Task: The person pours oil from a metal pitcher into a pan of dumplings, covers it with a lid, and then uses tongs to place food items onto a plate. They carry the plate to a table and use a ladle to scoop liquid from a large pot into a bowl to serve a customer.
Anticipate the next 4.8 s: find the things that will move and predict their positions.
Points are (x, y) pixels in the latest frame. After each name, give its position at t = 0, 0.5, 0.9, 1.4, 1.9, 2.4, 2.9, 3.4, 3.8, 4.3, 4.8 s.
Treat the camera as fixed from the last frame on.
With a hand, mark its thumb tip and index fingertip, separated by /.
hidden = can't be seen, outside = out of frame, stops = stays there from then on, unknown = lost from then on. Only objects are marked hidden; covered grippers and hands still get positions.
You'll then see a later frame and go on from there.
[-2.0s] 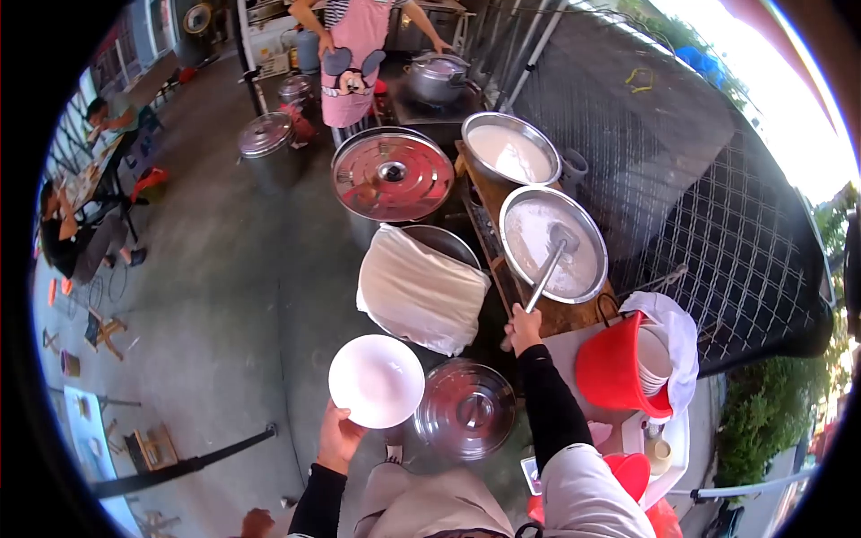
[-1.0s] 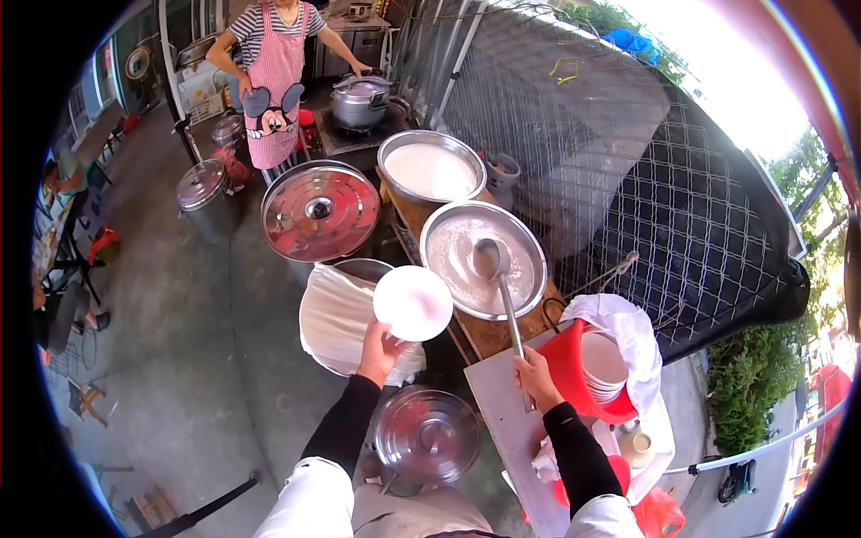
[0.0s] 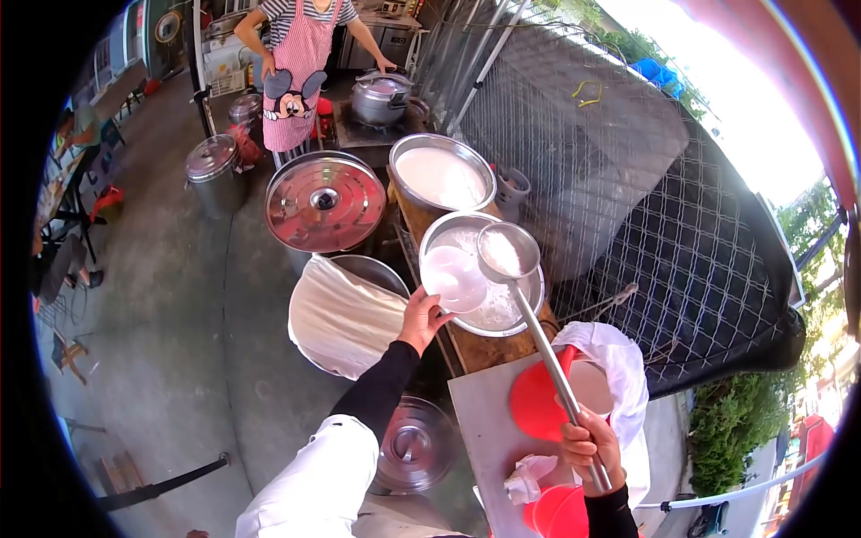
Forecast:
white bowl: (453, 278) (458, 283) (457, 282) (452, 283) (443, 281) (438, 280) (432, 277) (378, 282) (286, 335) (210, 449) (186, 530)
long-handled metal ladle: (535, 330) (516, 346) (512, 345) (506, 340) (502, 335) (499, 334) (505, 331) (506, 310) (488, 323) (477, 346) (477, 346)
left hand: (438, 299)/(437, 281) (448, 303)/(444, 288) (446, 303)/(442, 286) (438, 301)/(438, 285) (428, 299)/(429, 285) (424, 298)/(426, 282) (411, 297)/(415, 283) (355, 307)/(363, 291) (268, 365)/(274, 342) (214, 483)/(210, 456) outside
right hand: (585, 413)/(561, 400) (563, 435)/(550, 424) (555, 437)/(543, 423) (543, 440)/(535, 419) (532, 443)/(530, 417) (526, 447)/(530, 417) (564, 433)/(534, 417) (500, 379)/(509, 360) (480, 368)/(494, 347) (418, 380)/(415, 361) (211, 527)/(194, 495)

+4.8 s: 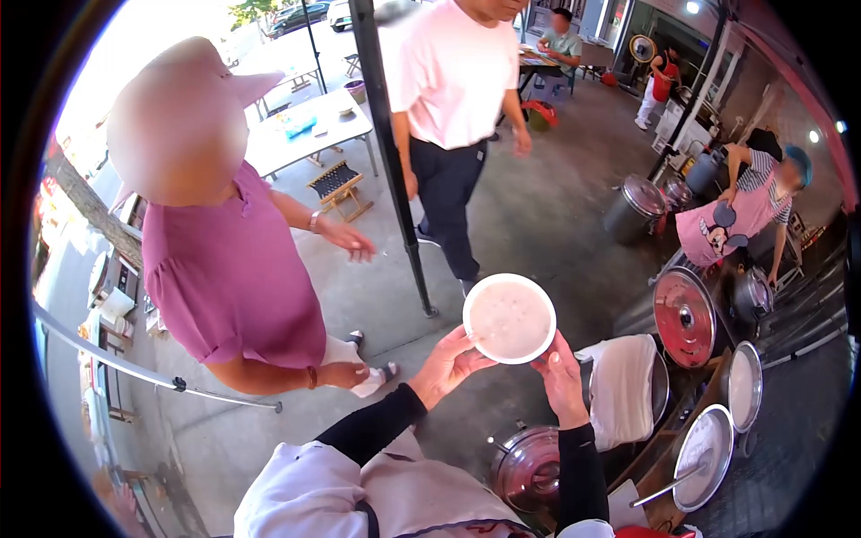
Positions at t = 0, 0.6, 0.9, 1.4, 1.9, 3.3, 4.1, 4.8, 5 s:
white bowl: (510, 319) (416, 279) (388, 273) (337, 228) (323, 187) hidden hidden hidden hidden
left hand: (476, 335)/(486, 322) (380, 300)/(389, 285) (364, 298)/(369, 279) (322, 255)/(332, 244) (296, 212)/(297, 200) (150, 282)/(152, 261) (312, 342)/(318, 341) (263, 412)/(264, 409) (269, 418)/(270, 415)
right hand: (557, 352)/(554, 328) (450, 297)/(455, 274) (424, 286)/(429, 265) (421, 310)/(420, 294) (492, 432)/(491, 430) (486, 478)/(483, 482) (524, 525)/(495, 528) unknown

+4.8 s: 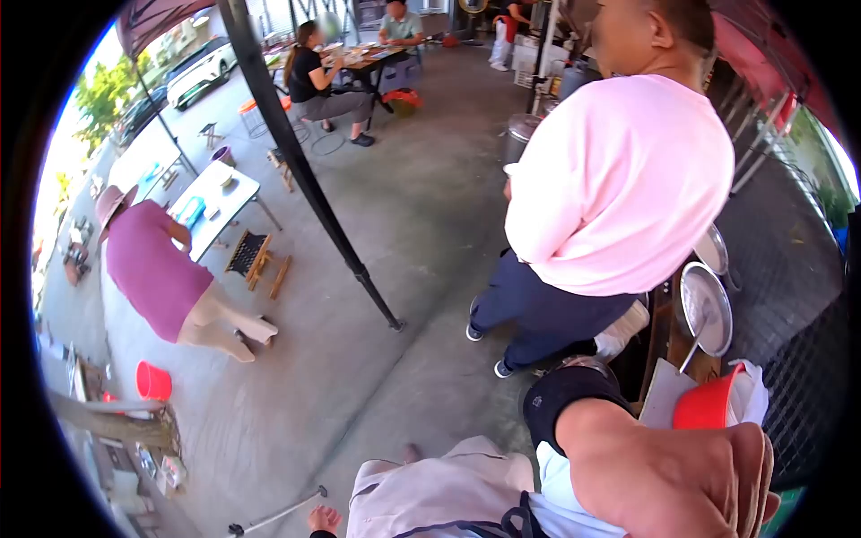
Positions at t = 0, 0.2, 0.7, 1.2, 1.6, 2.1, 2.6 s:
left hand: (321, 502)/(319, 499) (331, 504)/(330, 501) (313, 436)/(313, 435) (326, 461)/(326, 457) outside (265, 502)/(268, 503) (278, 499)/(283, 500)

